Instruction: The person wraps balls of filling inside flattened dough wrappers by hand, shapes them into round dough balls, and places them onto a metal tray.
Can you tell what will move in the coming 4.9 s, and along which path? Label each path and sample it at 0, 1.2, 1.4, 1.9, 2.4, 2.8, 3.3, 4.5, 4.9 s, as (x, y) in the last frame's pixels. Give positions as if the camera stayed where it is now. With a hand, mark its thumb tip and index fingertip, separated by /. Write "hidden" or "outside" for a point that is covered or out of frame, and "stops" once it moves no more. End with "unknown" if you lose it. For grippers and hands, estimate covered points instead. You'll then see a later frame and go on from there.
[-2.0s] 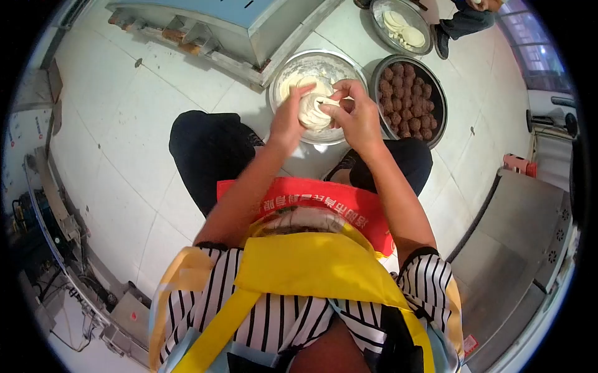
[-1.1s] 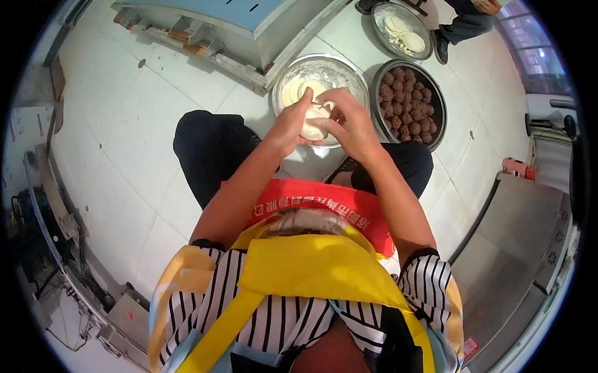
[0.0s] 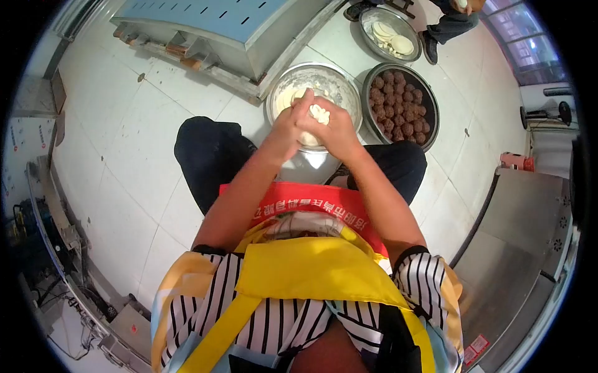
white filled dough bun: (314, 126) (314, 127) (314, 120) (312, 118) (308, 122) (310, 119) (304, 114) (306, 100) (315, 112)
left hand: (303, 92)/(324, 103) (301, 96)/(318, 101) (293, 97)/(312, 96) (300, 93)/(314, 97) (298, 95)/(312, 103) (302, 93)/(314, 100) (286, 94)/(298, 97) (316, 108)/(308, 83) (284, 92)/(324, 102)
right hand: (296, 120)/(302, 107) (300, 122)/(301, 111) (295, 110)/(299, 96) (295, 112)/(298, 100) (293, 117)/(292, 108) (296, 109)/(295, 97) (305, 106)/(316, 100) (343, 68)/(346, 79) (308, 131)/(308, 96)

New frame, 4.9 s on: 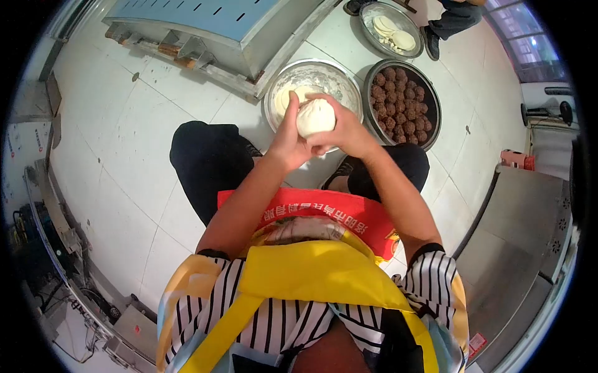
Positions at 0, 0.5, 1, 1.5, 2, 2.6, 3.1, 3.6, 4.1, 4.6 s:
white filled dough bun: (316, 118) (329, 106) (329, 113) (322, 119) (314, 134) (312, 150) (328, 167) (303, 136) (278, 104) (265, 48)
left hand: (283, 96)/(325, 106) (293, 82)/(335, 91) (303, 80)/(337, 97) (300, 86)/(337, 108) (293, 90)/(331, 104) (281, 106)/(328, 111) (286, 117)/(339, 119) (269, 97)/(320, 105) (247, 71)/(295, 74) (237, 40)/(258, 43)
right hand: (308, 140)/(309, 100) (304, 125)/(327, 87) (305, 121)/(320, 92) (301, 135)/(313, 97) (297, 156)/(308, 106) (290, 177)/(304, 111) (309, 193)/(330, 127) (309, 164)/(304, 89) (286, 126)/(269, 71) (276, 61)/(261, 35)

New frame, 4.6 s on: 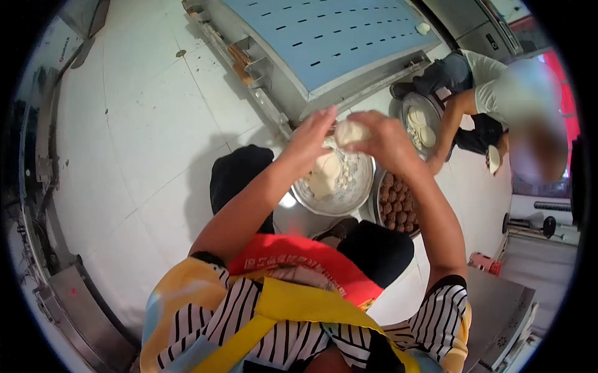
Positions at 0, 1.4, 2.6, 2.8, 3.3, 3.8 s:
white filled dough bun: (351, 133) (310, 59) (317, 59) stops
left hand: (331, 110)/(340, 118) (313, 129)/(317, 121) (298, 101)/(305, 103) (304, 98)/(312, 102) (317, 105)/(318, 108) (332, 120)/(333, 119)
right hand: (353, 148)/(351, 117) (308, 65)/(313, 51) (373, 137)/(377, 137) (349, 175)/(353, 173) (338, 168)/(339, 162) (328, 182)/(330, 174)

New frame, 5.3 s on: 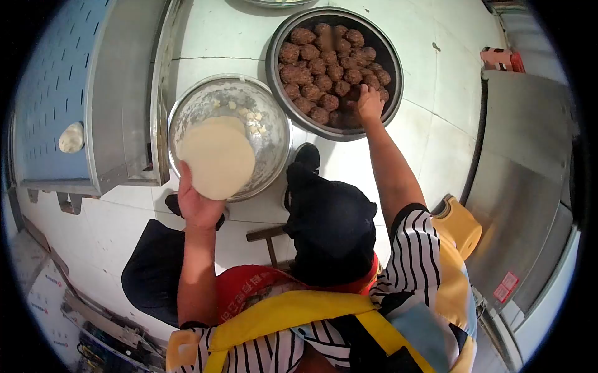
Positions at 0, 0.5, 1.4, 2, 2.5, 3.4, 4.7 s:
round white dough wrapper: (217, 161) (225, 170) (204, 304) (207, 298) (204, 298) (203, 276) (212, 263)
brown ball of filling: (370, 93) (254, 164) (197, 295) (198, 287) (199, 290) (202, 268) (213, 259)
left hand: (181, 163)/(203, 140) (188, 168)/(217, 142) (195, 317)/(187, 276) (195, 298)/(186, 259) (199, 298)/(184, 261) (196, 275)/(188, 245) (208, 264)/(200, 231)
right hand: (353, 102)/(365, 84) (258, 190)/(245, 143) (193, 275)/(196, 267) (196, 283)/(198, 275) (199, 288)/(202, 281) (205, 264)/(208, 258) (223, 258)/(225, 250)

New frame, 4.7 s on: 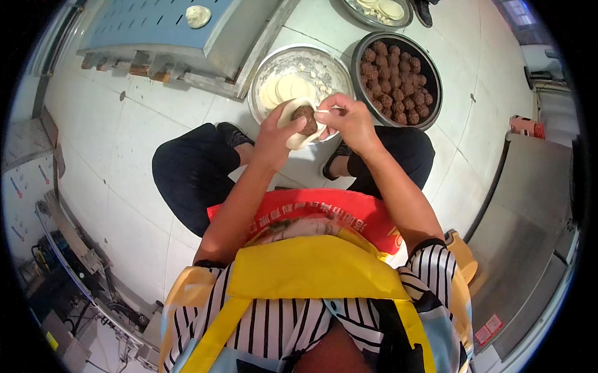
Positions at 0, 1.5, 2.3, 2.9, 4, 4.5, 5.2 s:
round white dough wrapper: (302, 123) (295, 121) (285, 124) (289, 115) (288, 122) (280, 139) (289, 131)
brown ball of filling: (304, 120) (295, 118) (283, 115) (289, 108) (288, 116) hidden hidden
left hand: (303, 117)/(301, 101) (289, 110)/(290, 102) (282, 114)/(286, 104) (276, 107)/(286, 98) (261, 99)/(287, 94) (279, 92)/(298, 118) (273, 96)/(302, 105)
right hand: (318, 117)/(320, 115) (307, 115)/(313, 112) (296, 125)/(303, 116) (304, 109)/(307, 105) (293, 116)/(294, 107) (281, 145)/(281, 130) (271, 141)/(286, 108)

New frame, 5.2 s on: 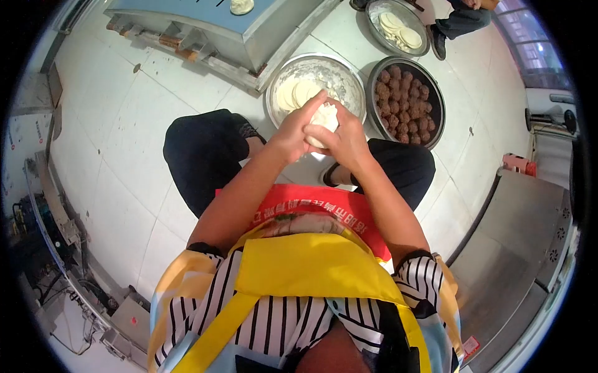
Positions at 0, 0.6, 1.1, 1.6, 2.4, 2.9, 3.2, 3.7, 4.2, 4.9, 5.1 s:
round white dough wrapper: (321, 123) (324, 121) (323, 117) (328, 120) (319, 121) (317, 116) (318, 117) (316, 122) (311, 114) (317, 102) (310, 89)
left hand: (318, 88)/(334, 104) (314, 81)/(332, 98) (300, 84)/(316, 91) (313, 83)/(330, 91) (302, 86)/(317, 97) (310, 89)/(321, 94) (303, 90)/(318, 93) (304, 92)/(318, 98) (300, 87)/(306, 90) (302, 99)/(322, 81) (315, 106)/(327, 84)
right hand: (307, 127)/(321, 103) (309, 113)/(313, 98) (307, 115)/(313, 91) (310, 111)/(314, 99) (303, 110)/(300, 95) (300, 110)/(301, 94) (301, 109)/(304, 93) (302, 113)/(296, 105) (307, 108)/(325, 100) (328, 89)/(341, 85) (335, 72)/(335, 86)

